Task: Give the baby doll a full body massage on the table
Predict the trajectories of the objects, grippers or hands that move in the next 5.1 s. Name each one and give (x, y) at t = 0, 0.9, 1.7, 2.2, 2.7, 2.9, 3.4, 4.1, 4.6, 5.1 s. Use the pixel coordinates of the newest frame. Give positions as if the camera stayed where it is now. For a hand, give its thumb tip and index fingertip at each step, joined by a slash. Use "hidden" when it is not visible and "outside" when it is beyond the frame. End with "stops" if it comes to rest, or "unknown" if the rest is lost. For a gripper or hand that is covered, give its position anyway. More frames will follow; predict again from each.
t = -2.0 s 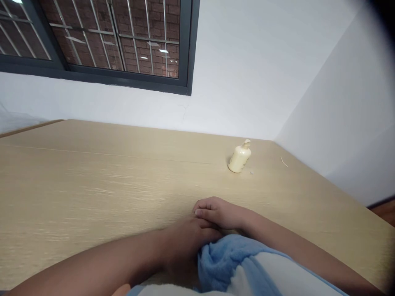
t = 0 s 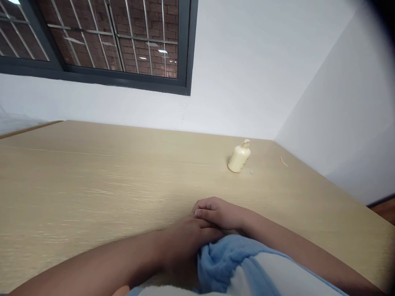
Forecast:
baby doll in blue and white outfit: (253, 271) (255, 264) (230, 227) (200, 186) (196, 191) (196, 190) (195, 203) stops
left hand: (220, 263)/(230, 249) (220, 277)/(241, 237) (208, 218)/(220, 207) (192, 184)/(196, 186) (189, 193)/(185, 198) (183, 193)/(168, 203) (188, 135)/(188, 141) (196, 153)/(190, 149) (194, 156)/(192, 153) (189, 158)/(190, 153)

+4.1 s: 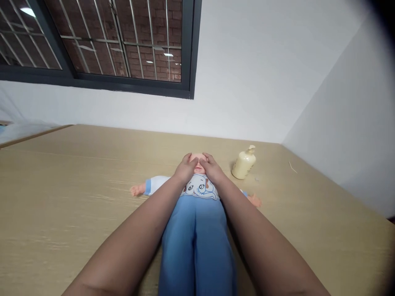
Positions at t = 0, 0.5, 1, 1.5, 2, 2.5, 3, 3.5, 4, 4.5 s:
left hand: (197, 159)/(192, 154) (196, 163)/(194, 158) (190, 165)/(192, 158) (191, 164)/(191, 159) (192, 163)/(193, 159) (194, 163)/(193, 158) stops
right hand: (201, 159)/(203, 153) (202, 163)/(202, 158) (205, 168)/(205, 158) (202, 165)/(203, 158) stops

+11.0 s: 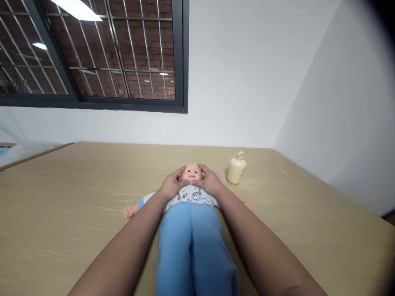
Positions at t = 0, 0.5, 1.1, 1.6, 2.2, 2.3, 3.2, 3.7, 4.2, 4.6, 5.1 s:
left hand: (191, 181)/(186, 167) (188, 180)/(186, 168) (189, 182)/(186, 170) (185, 174)/(187, 172) (189, 182)/(188, 175) (188, 180)/(188, 175) (189, 181)/(185, 172) (184, 175)/(183, 172) (189, 180)/(185, 171) (185, 174)/(186, 174) (189, 181)/(184, 169)
right hand: (193, 184)/(198, 165) (198, 180)/(196, 167) (189, 184)/(194, 168) (198, 177)/(196, 169) (191, 182)/(193, 168) (192, 181)/(193, 168) (190, 182)/(194, 167) (196, 175)/(197, 167) (192, 181)/(194, 169) (200, 174)/(198, 172) (192, 181)/(194, 168)

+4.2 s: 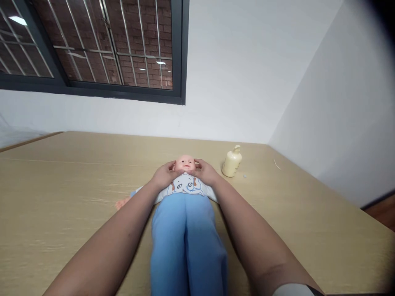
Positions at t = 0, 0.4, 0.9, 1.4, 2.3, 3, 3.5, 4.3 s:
right hand: (188, 172)/(190, 161) (195, 166)/(194, 164) (187, 173)/(189, 160) (193, 164)/(190, 168) (200, 163)/(194, 167) (240, 151)/(236, 142) (237, 152)/(234, 144) (177, 169)/(179, 152)

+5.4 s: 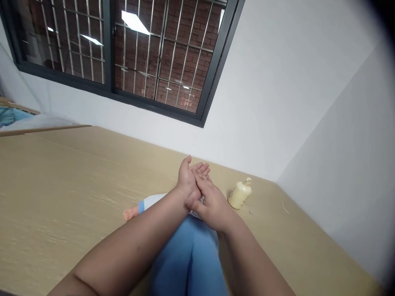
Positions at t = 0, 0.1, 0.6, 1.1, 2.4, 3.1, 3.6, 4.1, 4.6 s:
left hand: (191, 157)/(205, 161) (192, 157)/(204, 162) (184, 153)/(196, 158) (181, 151)/(188, 154) (191, 155)/(203, 160) (190, 155)/(205, 160) (179, 155)/(192, 162) unknown
right hand: (183, 203)/(193, 169) (189, 195)/(196, 169) (182, 205)/(189, 170) (185, 196)/(188, 173) (188, 192)/(196, 168) (185, 195)/(194, 168) (214, 182)/(207, 178) (192, 245)/(180, 235) (196, 216)/(189, 201)

